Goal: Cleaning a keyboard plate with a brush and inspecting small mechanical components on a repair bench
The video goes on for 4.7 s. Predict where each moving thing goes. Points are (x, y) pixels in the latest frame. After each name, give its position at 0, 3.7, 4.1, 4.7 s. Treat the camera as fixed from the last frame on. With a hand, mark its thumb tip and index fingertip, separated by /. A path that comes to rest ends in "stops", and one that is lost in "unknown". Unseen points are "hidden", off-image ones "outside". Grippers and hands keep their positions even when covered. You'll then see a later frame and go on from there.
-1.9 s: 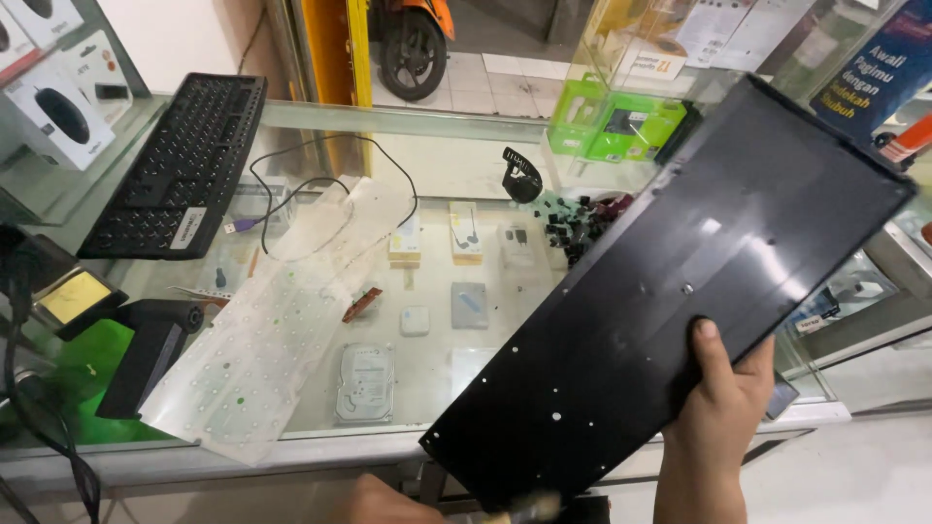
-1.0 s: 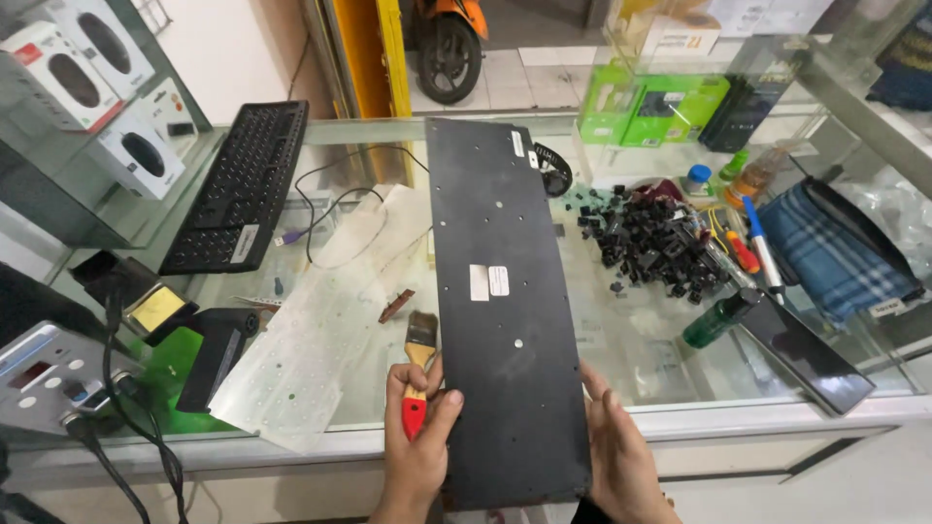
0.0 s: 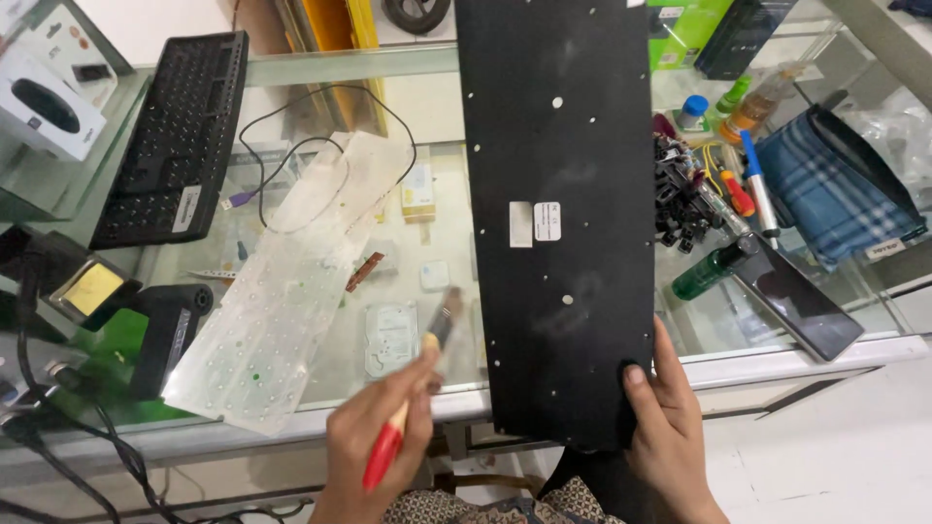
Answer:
black keyboard back plate: (561, 211) (597, 295) (599, 230) (356, 86)
wooden brush with red handle tip: (415, 378) (546, 394) (305, 320) (307, 317)
left hand: (468, 430)/(458, 420) (547, 430)/(541, 431) (358, 341)/(352, 324) (333, 350)/(334, 334)
right hand: (633, 374)/(649, 320) (715, 458)/(718, 401) (750, 354)/(751, 302) (448, 132)/(444, 98)

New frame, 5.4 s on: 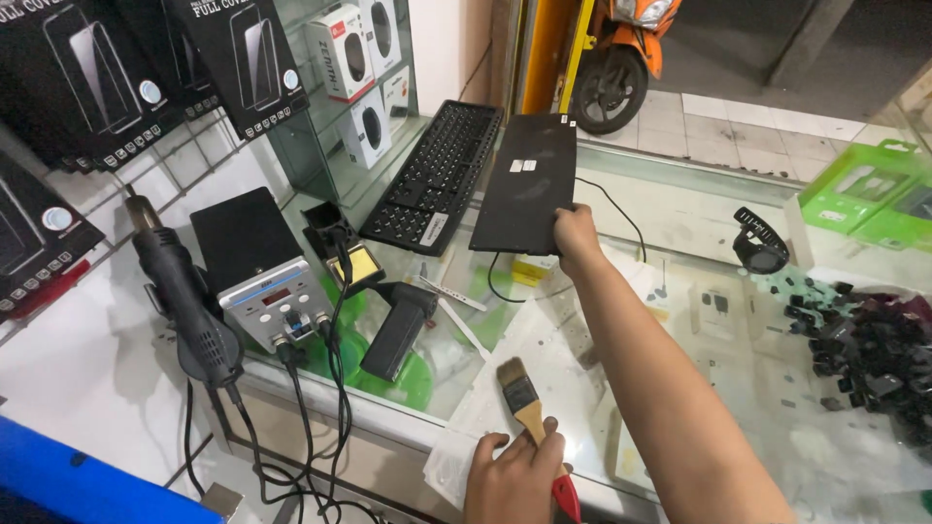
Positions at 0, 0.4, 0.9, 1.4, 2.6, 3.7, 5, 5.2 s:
black keyboard back plate: (530, 179) (612, 224) stops
wooden brush with red handle tip: (534, 426) (531, 429) (539, 437) (517, 456) (634, 488) (674, 470) (653, 444) outside
translucent keyboard membrane sheet: (532, 371) (532, 371) (562, 379) (626, 419) (677, 470) (674, 491) (619, 494) (627, 483)
left hand: (562, 456)/(553, 433) (562, 460)/(554, 432) (566, 481)/(561, 461) (536, 505)/(540, 493) (641, 503)/(639, 484) (681, 494)/(689, 478) (684, 476)/(684, 469) outside
right hand: (559, 212)/(562, 208) (593, 215)/(616, 195) (640, 251)/(636, 256) (761, 334)/(771, 360) outside outside outside outside

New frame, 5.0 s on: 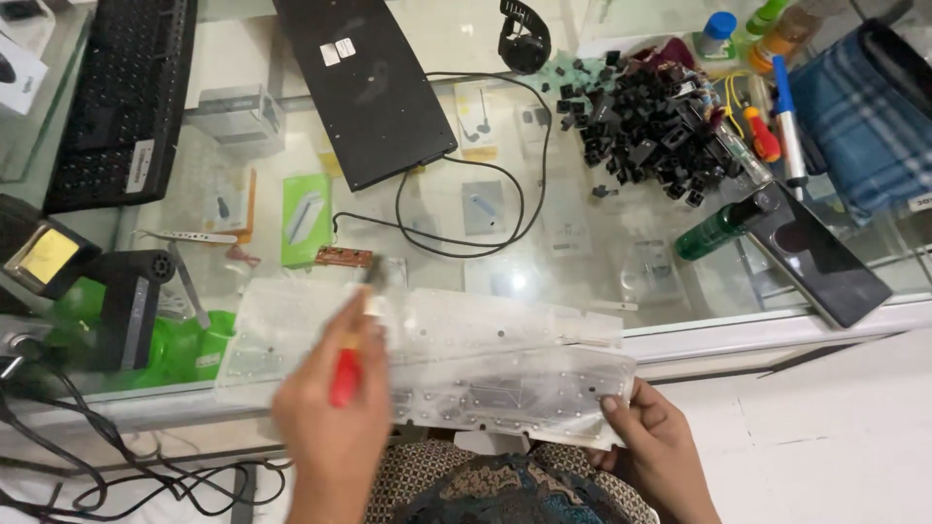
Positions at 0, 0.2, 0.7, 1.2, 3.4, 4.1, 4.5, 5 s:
wooden brush with red handle tip: (358, 327) (568, 374) (445, 408) (346, 418) (109, 438) (375, 402) (404, 385) (516, 366)
translucent keyboard membrane sheet: (430, 357) (426, 348) (439, 335) (431, 328) hidden (418, 330) (438, 317) (422, 324)
left hand: (398, 344)/(401, 336) (562, 390)/(566, 341) (448, 431)/(454, 385) (353, 435)/(360, 391) (97, 460)/(99, 415) (391, 414)/(390, 383) (412, 383)/(420, 377) (516, 379)/(520, 357)
right hand: (604, 405)/(592, 393) (606, 401)/(594, 389) (613, 378)/(604, 366) (605, 360)/(601, 362) unknown

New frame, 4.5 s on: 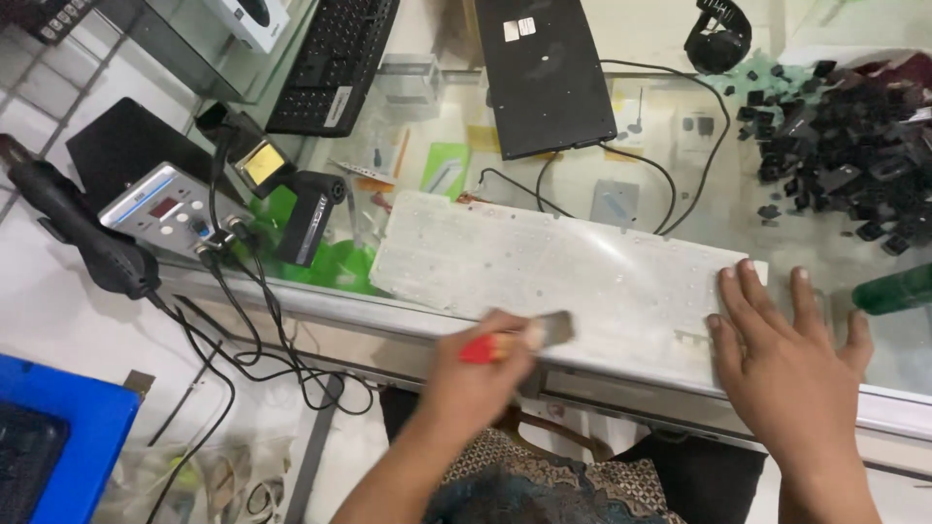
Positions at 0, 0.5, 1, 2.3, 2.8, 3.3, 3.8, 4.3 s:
wooden brush with red handle tip: (517, 339) (635, 351) (672, 340) (375, 294) (328, 333) (449, 415) (464, 317) (379, 265)
translucent keyboard membrane sheet: (568, 284) (552, 286) (552, 286) (552, 286) (537, 298) (627, 317) (578, 305) (626, 287)
left hand: (526, 338)/(531, 338) (633, 363)/(641, 344) (661, 354)/(677, 322) (394, 303)/(395, 296) (318, 331)/(326, 318) (412, 453)/(410, 421) (477, 318)/(482, 290) (399, 289)/(401, 262)
right hand: (719, 325)/(721, 273) (710, 341)/(706, 300) (696, 352)/(735, 301) (702, 355)/(738, 316) (572, 399)/(561, 326) (702, 279)/(690, 238) (666, 326)/(652, 309) (746, 371)/(740, 350)

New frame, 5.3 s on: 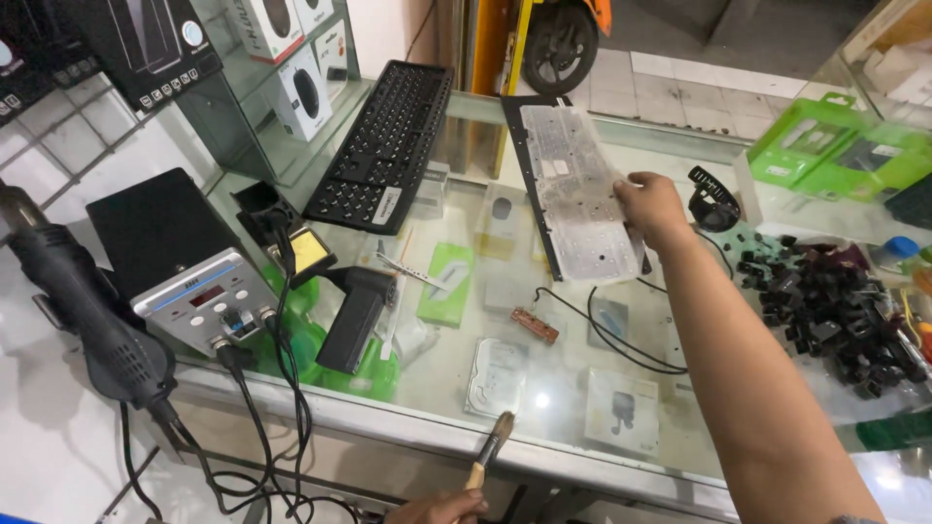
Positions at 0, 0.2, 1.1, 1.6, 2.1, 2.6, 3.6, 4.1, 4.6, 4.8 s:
black keyboard back plate: (568, 186) (568, 186) (534, 185) (480, 153) (471, 152) stops
wooden brush with red handle tip: (479, 469) (477, 465) (466, 390) (450, 386) (436, 388) (446, 405) (426, 398) (432, 398) (432, 381) (436, 374)
translucent keyboard membrane sheet: (578, 189) (571, 190) (531, 179) (486, 149) (474, 151) stops
black USB cable with small circuit board: (633, 320) (633, 320) (633, 320) (633, 320) (633, 320) (581, 336) (600, 389) (611, 148) (502, 138) (475, 135)
left hand: (475, 511)/(487, 499) (474, 481)/(488, 498) (471, 417)/(474, 400) (455, 415)/(458, 394) (443, 418)/(447, 395) (455, 420)/(453, 395) (441, 415)/(444, 387) (448, 419)/(448, 389) (445, 410)/(449, 381) (446, 408)/(448, 379)
right hand: (620, 180)/(621, 182) (606, 189)/(621, 177) (515, 202)/(572, 176) (464, 169)/(526, 147) (549, 223)/(525, 196) (541, 279)/(533, 247) (512, 325)/(511, 320) (653, 31)/(632, 58) unknown

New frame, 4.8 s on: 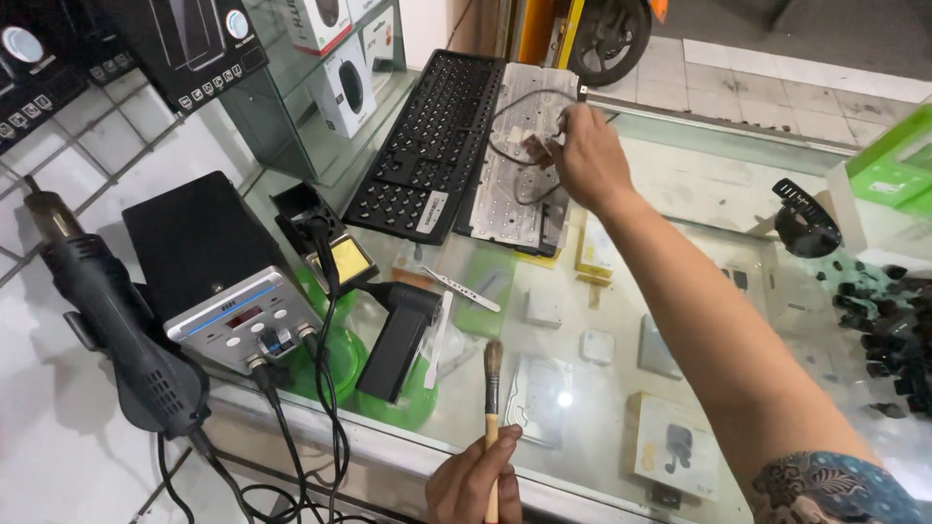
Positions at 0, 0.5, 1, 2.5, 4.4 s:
wooden brush with red handle tip: (492, 429) (500, 423) (537, 433) outside (559, 326)
black USB cable with small circuit board: (536, 143) (533, 160) (544, 170) stops
black handheld air blower: (396, 335) (396, 335) (396, 335) (396, 335) outside
left hand: (502, 471)/(506, 438) (503, 467)/(509, 437) (524, 459)/(522, 417) outside outside
right hand: (556, 135)/(567, 128) (538, 201)/(525, 187) (784, 279)/(762, 239) (860, 513)/(726, 425) outside

